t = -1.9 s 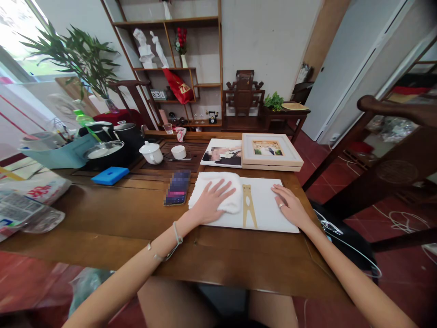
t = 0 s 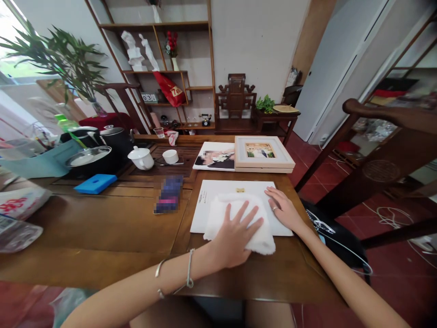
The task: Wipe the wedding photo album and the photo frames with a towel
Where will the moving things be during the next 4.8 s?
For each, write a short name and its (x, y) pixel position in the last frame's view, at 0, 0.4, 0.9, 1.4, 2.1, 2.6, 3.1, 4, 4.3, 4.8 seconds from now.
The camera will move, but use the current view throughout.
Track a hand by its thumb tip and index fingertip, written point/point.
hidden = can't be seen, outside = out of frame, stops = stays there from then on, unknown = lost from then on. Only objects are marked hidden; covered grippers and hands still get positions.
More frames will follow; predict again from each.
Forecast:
white folded towel: (240, 220) (242, 188) (243, 189) (247, 213) (244, 197) (246, 219) (241, 212) (230, 209) (232, 212) (221, 189)
left hand: (249, 247)/(263, 219) (253, 205)/(260, 185) (244, 203)/(264, 196) (262, 231)/(266, 208) (259, 216)/(262, 196) (258, 245)/(268, 217) (251, 235)/(257, 209) (236, 234)/(249, 206) (238, 235)/(251, 209) (229, 202)/(237, 185)

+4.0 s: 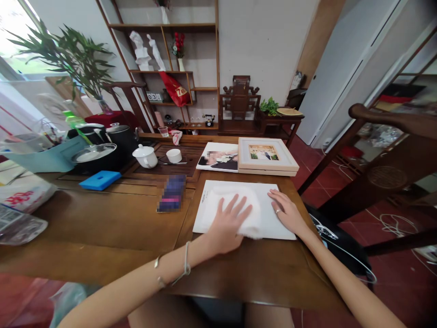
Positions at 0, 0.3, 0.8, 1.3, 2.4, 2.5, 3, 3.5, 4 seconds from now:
white folded towel: (233, 210) (235, 213) (224, 190) (213, 230) (215, 201) (215, 190) (209, 212) (217, 193) (221, 217)
left hand: (238, 235)/(252, 208) (241, 237)/(254, 211) (232, 203)/(240, 186) (207, 259)/(236, 226) (219, 217)/(233, 196) (222, 203)/(232, 185) (210, 232)/(229, 207) (225, 205)/(234, 186) (224, 237)/(242, 212)

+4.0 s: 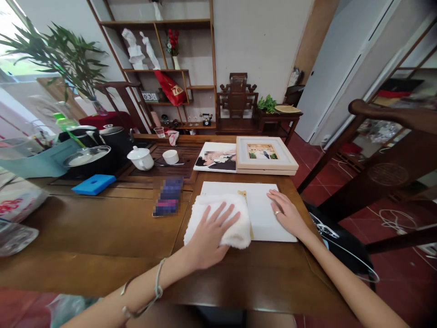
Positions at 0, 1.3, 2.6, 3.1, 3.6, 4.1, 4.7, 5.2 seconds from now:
white folded towel: (220, 220) (249, 193) (253, 186) (254, 230) (249, 205) (240, 194) (216, 238) (210, 188)
left hand: (223, 241)/(241, 214) (263, 212)/(262, 189) (270, 194)/(266, 182) (271, 260)/(272, 226) (265, 230)/(266, 204) (254, 203)/(254, 187) (219, 265)/(241, 229) (220, 199)/(225, 181)

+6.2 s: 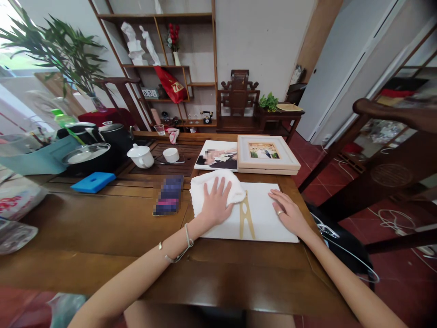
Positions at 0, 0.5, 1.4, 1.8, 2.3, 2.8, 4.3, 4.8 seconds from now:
white folded towel: (216, 190) (222, 208) (259, 231) (257, 225) (248, 198) (242, 253) (214, 203) (216, 201)
left hand: (230, 203)/(231, 182) (231, 226)/(239, 201) (279, 262)/(277, 224) (274, 248)/(280, 216) (262, 220)/(260, 193) (247, 289)/(267, 250) (214, 223)/(232, 200) (219, 217)/(234, 196)

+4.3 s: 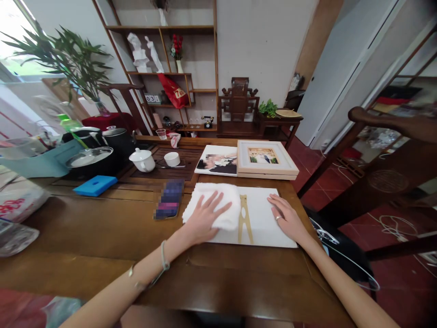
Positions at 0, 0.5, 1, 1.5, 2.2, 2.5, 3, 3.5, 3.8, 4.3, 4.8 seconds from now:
white folded towel: (214, 207) (215, 205) (214, 215) (217, 194) (218, 211) (239, 191) (248, 192) (259, 251) (253, 216) (256, 235) (252, 236)
left hand: (213, 227)/(232, 204) (218, 221)/(233, 200) (214, 237)/(232, 212) (224, 208)/(233, 190) (225, 227)/(235, 205) (252, 201)/(255, 189) (264, 198)/(260, 190) (276, 280)/(276, 239) (269, 232)/(265, 206) (272, 257)/(269, 224) (270, 264)/(269, 228)

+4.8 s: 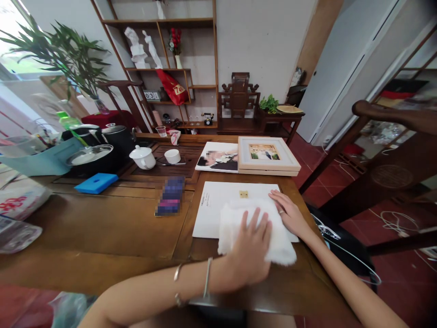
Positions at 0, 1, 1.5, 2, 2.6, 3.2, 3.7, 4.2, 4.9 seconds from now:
white folded towel: (254, 232) (229, 237) (219, 205) (210, 188) (240, 237) (239, 191) (258, 239) (245, 214) (214, 193)
left hand: (272, 260)/(271, 224) (232, 262)/(252, 233) (224, 225)/(236, 203) (220, 200)/(224, 184) (241, 266)/(263, 241) (252, 207)/(254, 189) (276, 267)/(278, 235) (255, 236)/(265, 212) (219, 209)/(230, 191)

